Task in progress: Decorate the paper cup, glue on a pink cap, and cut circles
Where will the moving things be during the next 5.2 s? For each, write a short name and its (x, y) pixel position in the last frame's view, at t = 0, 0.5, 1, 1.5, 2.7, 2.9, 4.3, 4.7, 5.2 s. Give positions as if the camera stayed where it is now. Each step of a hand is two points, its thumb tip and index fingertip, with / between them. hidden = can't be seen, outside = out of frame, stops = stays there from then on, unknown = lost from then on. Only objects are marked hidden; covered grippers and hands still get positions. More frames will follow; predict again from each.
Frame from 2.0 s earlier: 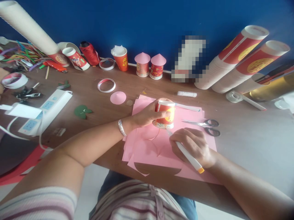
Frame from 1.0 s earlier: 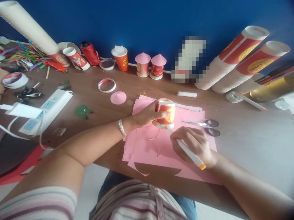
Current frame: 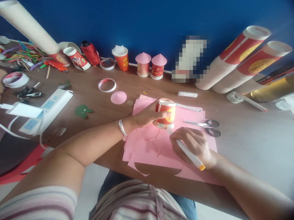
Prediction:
left hand: (173, 115)/(174, 108) (173, 116)/(174, 107) (173, 116)/(174, 107) (170, 110)/(172, 101) (172, 113)/(172, 104) stops

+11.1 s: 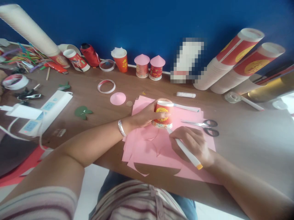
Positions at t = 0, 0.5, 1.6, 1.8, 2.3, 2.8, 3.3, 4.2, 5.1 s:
white craft knife with orange end: (187, 152) (186, 153) (186, 152) (187, 153) (185, 152) (186, 152) (187, 158) (187, 156) (185, 153)
right hand: (175, 135)/(172, 141) (175, 136)/(172, 142) (175, 136)/(172, 142) (175, 137)/(173, 143) (174, 135)/(171, 142) (175, 135)/(173, 143) (174, 141)/(170, 146) (173, 139)/(170, 143) (172, 136)/(171, 140)

